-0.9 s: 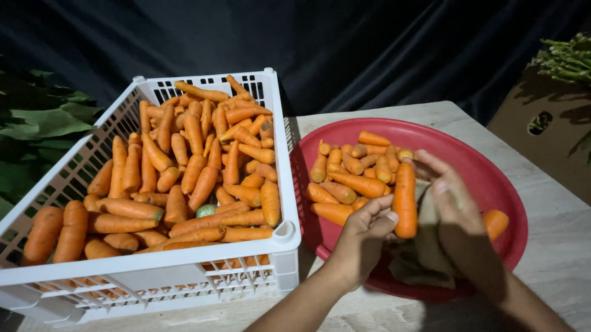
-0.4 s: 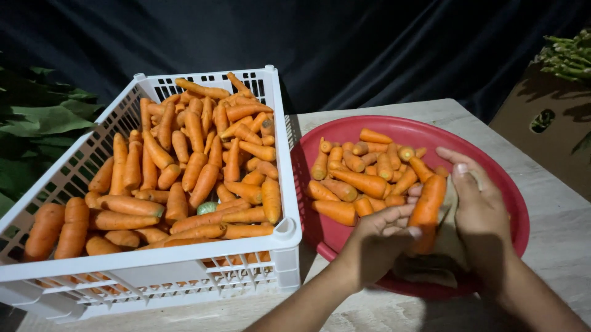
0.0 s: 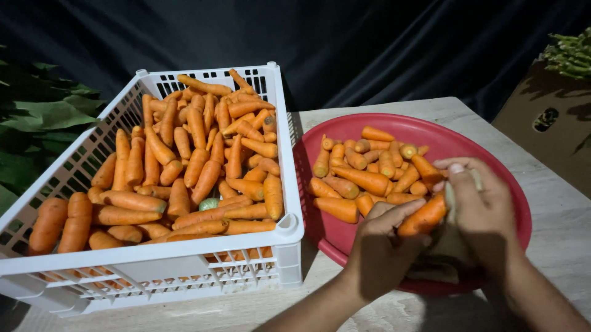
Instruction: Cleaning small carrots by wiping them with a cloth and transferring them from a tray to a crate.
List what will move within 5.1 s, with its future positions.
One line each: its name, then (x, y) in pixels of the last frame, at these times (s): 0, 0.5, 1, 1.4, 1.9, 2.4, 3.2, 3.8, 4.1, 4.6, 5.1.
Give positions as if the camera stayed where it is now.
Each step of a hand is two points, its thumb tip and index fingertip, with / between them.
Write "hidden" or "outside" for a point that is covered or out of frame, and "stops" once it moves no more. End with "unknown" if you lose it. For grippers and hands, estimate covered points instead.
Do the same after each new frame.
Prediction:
thick tapered orange carrot: (424, 216) (428, 204) (429, 200) (427, 206) (435, 216) (409, 199) (399, 195) (419, 210) (425, 205) (423, 201) (434, 215)
beige wiping cloth: (447, 242) (451, 236) (445, 236) (433, 249) (441, 254) (429, 254) (428, 251) (448, 254) (446, 248) (441, 248) (447, 258)
left hand: (426, 240)/(421, 200) (410, 221)/(419, 196) (415, 219)/(421, 199) (429, 237)/(422, 205) (426, 242)/(427, 210) (416, 216)/(402, 198) (388, 198)/(384, 186) (403, 214)/(398, 196) (421, 230)/(408, 213) (411, 217)/(411, 207) (439, 255)/(424, 231)
right hand: (452, 171)/(433, 169) (465, 155)/(428, 164) (464, 159)/(429, 169) (466, 171)/(415, 176) (440, 172)/(411, 183) (425, 183)/(414, 201) (441, 175)/(416, 182) (446, 167)/(433, 193) (451, 169)/(425, 185) (468, 169)/(413, 178) (469, 171)/(432, 192)

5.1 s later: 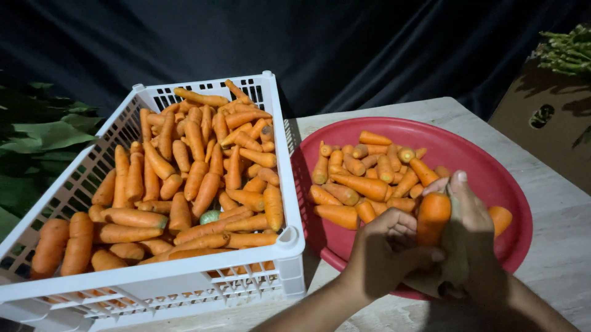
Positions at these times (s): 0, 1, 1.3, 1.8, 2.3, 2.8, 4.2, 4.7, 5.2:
thick tapered orange carrot: (432, 219) (408, 219) (424, 229) (405, 213) (415, 216) (393, 196) (373, 247) (373, 247) hidden
beige wiping cloth: (447, 261) (432, 260) (445, 256) (440, 255) (452, 255) (450, 253) hidden hidden hidden
thick orange carrot with a crease: (78, 243) (78, 243) (78, 243) (78, 243) (78, 243) (78, 243) hidden hidden (425, 245)
left hand: (438, 258)/(423, 234) (414, 224)/(407, 202) (418, 240)/(421, 208) (400, 228)/(391, 200) (401, 216)/(396, 211) (391, 215)/(378, 193) (88, 226)/(81, 214) (127, 207)/(110, 199) (438, 276)/(424, 229)
right hand: (464, 173)/(429, 194) (416, 189)/(411, 215) (431, 175)/(414, 202) (417, 190)/(415, 196) (441, 169)/(427, 200) (444, 168)/(430, 197) unknown

